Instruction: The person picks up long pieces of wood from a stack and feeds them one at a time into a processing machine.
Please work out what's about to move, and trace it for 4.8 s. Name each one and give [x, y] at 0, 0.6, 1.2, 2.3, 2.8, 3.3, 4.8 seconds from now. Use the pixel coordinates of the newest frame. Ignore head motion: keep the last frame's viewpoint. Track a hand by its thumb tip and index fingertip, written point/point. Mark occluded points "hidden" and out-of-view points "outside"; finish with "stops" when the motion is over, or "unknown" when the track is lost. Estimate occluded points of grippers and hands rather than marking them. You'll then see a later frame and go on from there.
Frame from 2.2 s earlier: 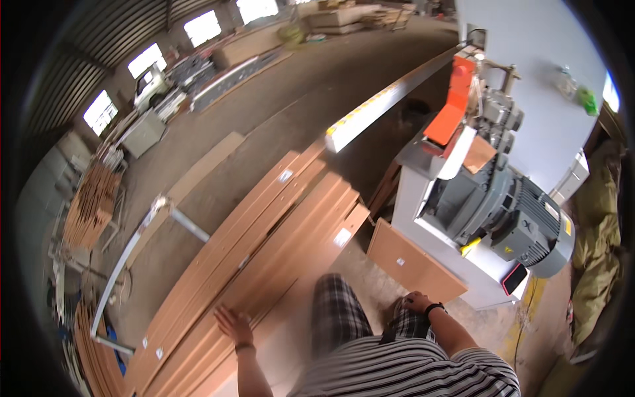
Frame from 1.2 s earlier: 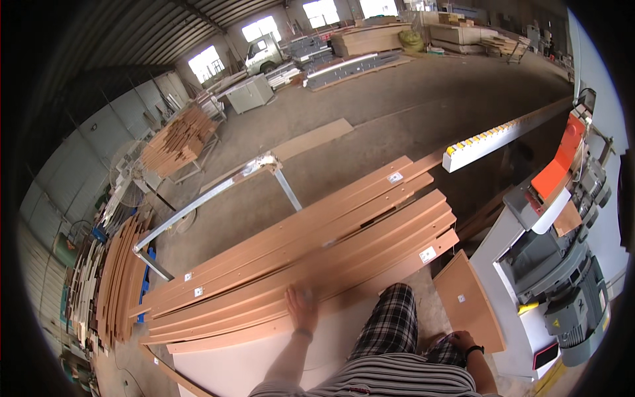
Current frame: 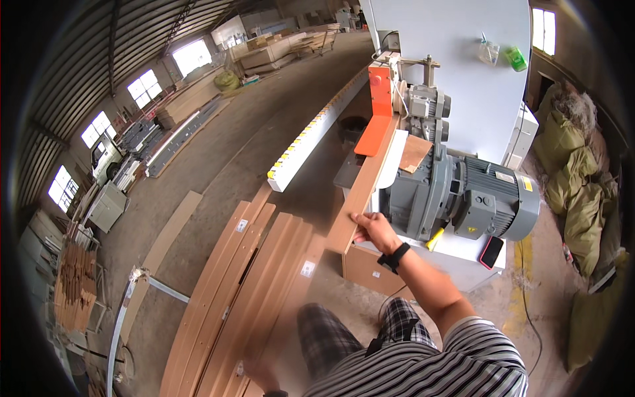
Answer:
long brown wooden plank: [365, 181] [350, 218] [325, 277] [313, 288] [319, 279] [317, 283] [213, 334]
left hand: [262, 360]/[244, 359] [327, 345]/[330, 335] [323, 341]/[327, 329] [284, 355]/[305, 337] [287, 363]/[301, 342] [295, 362]/[305, 343] [204, 377]/[210, 381]
right hand: [356, 211]/[352, 220] [345, 235]/[340, 248] [337, 259]/[329, 265] [333, 272]/[327, 276] [338, 257]/[330, 261] [339, 252]/[330, 254] [300, 282]/[297, 285]

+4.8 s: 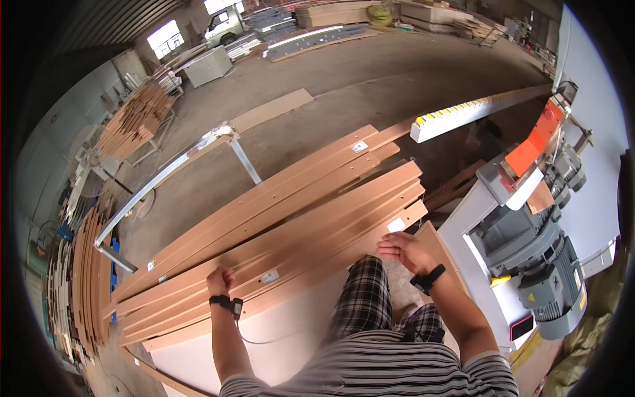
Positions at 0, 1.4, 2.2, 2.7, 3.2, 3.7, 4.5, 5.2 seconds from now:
long brown wooden plank: [288, 236] [293, 219] [261, 247] stops
left hand: [223, 262]/[226, 268] [258, 243]/[242, 229] [272, 268]/[249, 254] [271, 271]/[251, 261] [273, 270]/[254, 260] stops
right hand: [392, 236]/[387, 236] [438, 300]/[436, 302] [433, 299]/[430, 302] [429, 299]/[428, 301] [426, 305]/[426, 306] [429, 303]/[430, 302] [426, 304]/[427, 303] [503, 201]/[491, 210]

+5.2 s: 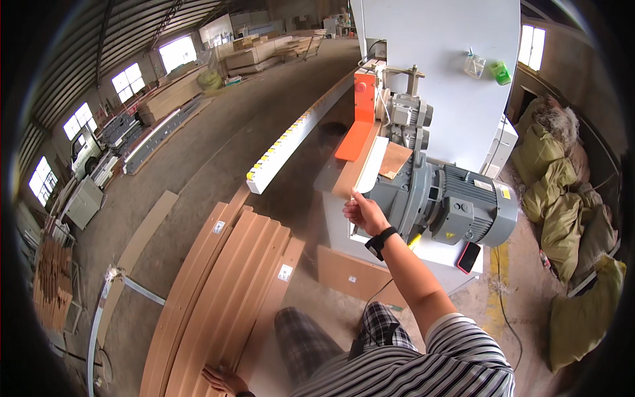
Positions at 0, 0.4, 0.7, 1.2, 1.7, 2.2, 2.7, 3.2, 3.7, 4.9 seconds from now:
long brown wooden plank: [357, 162] [352, 182] [327, 206] [341, 209] [330, 233] [317, 267] [302, 294] [292, 311] [282, 322] [275, 336]
left hand: [221, 365]/[205, 364] [224, 364]/[207, 364] [241, 361]/[231, 358] [318, 344]/[316, 333] [310, 338]/[308, 324] [274, 346]/[287, 328] [275, 347]/[287, 329] [278, 347]/[286, 329] [273, 349]/[286, 328] [248, 385]/[253, 369]
right hand: [357, 191]/[352, 204] [344, 216]/[339, 233] [333, 228]/[328, 239] [320, 257]/[322, 274] [308, 284]/[309, 304] [318, 261]/[317, 280] [321, 260]/[317, 277] [323, 256]/[319, 272] [321, 258]/[318, 274] [322, 247]/[315, 259]

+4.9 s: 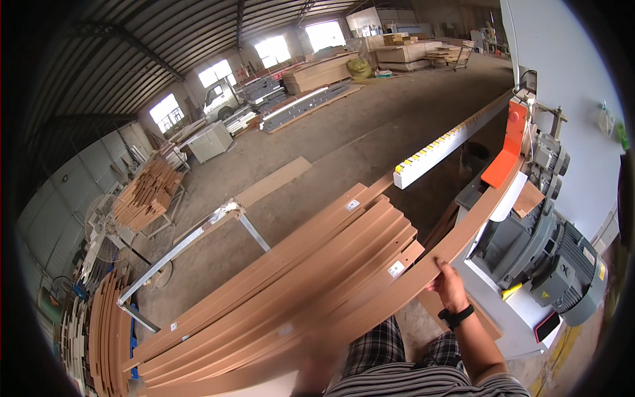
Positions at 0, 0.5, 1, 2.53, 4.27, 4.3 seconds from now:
long brown wooden plank: [352, 322] [370, 306] [373, 313] [285, 241] [317, 227] [317, 227]
left hand: [307, 351]/[321, 339] [296, 354]/[313, 344] [290, 364]/[301, 350] [223, 296]/[228, 285] [309, 312]/[290, 296] [307, 314]/[287, 298]
right hand: [442, 258]/[431, 267] [444, 253]/[434, 257] [457, 243]/[446, 244] [384, 271]/[377, 274] [437, 342]/[438, 340] [437, 343]/[437, 341]

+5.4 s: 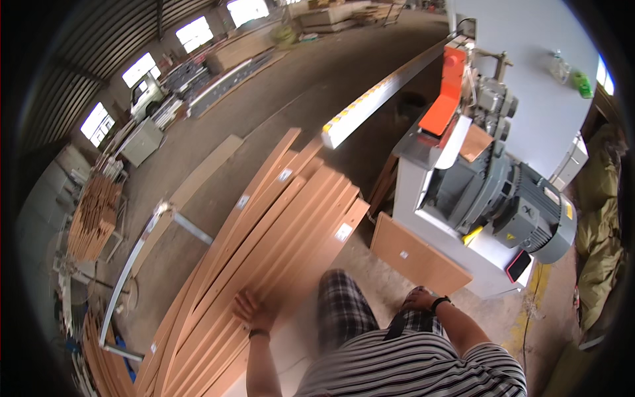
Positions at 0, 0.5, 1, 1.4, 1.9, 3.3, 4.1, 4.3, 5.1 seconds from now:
long brown wooden plank: [212, 258] [201, 282] [185, 298] [181, 290] [216, 241] stops
long brown wooden plank with white label: hidden hidden hidden hidden hidden [422, 175] [386, 218] [374, 234] [355, 254]
left hand: [279, 303]/[248, 286] [199, 315]/[185, 320] [187, 307]/[177, 315] [183, 303]/[176, 306] [201, 321]/[191, 313] [344, 328]/[340, 312] [346, 316]/[346, 304] [346, 319]/[347, 301] [306, 318]/[327, 300]
right hand: [415, 306]/[405, 307] [416, 301]/[417, 299] [422, 300]/[424, 298] [426, 300]/[421, 299] [416, 306]/[413, 306] [398, 216]/[381, 204] [380, 238]/[365, 259] [365, 255]/[354, 276] [391, 228]/[376, 249]

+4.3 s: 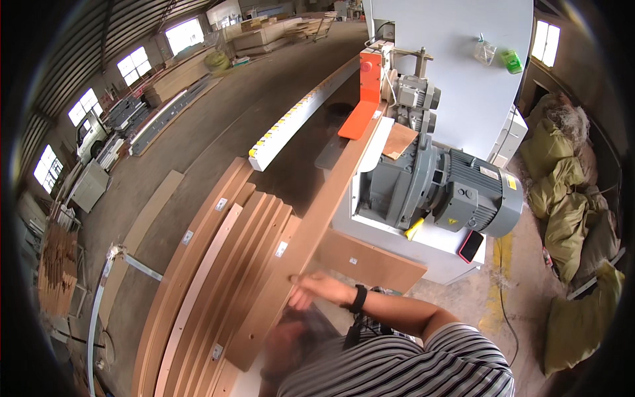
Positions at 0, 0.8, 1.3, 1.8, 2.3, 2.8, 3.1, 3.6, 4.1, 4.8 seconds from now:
long brown wooden plank with white label: [302, 248] [289, 270] [282, 287] [276, 300] [269, 317] [253, 310] [242, 304] [235, 293] [243, 294] [225, 319]
left hand: [296, 333]/[294, 316] [259, 339]/[275, 320] [257, 339]/[275, 320] [258, 341]/[273, 320] [261, 341]/[276, 320] [206, 378]/[212, 360] outside/[170, 392] outside/[167, 382] [179, 379]/[185, 372] [191, 376]/[191, 372]
right hand: [296, 270]/[293, 292] [318, 240]/[309, 262] [321, 237]/[311, 261] [325, 233]/[313, 256] [313, 247]/[309, 272] [314, 222]/[306, 234] [277, 255]/[273, 265] [278, 250]/[271, 253] [289, 227]/[281, 227] [274, 240]/[271, 244]

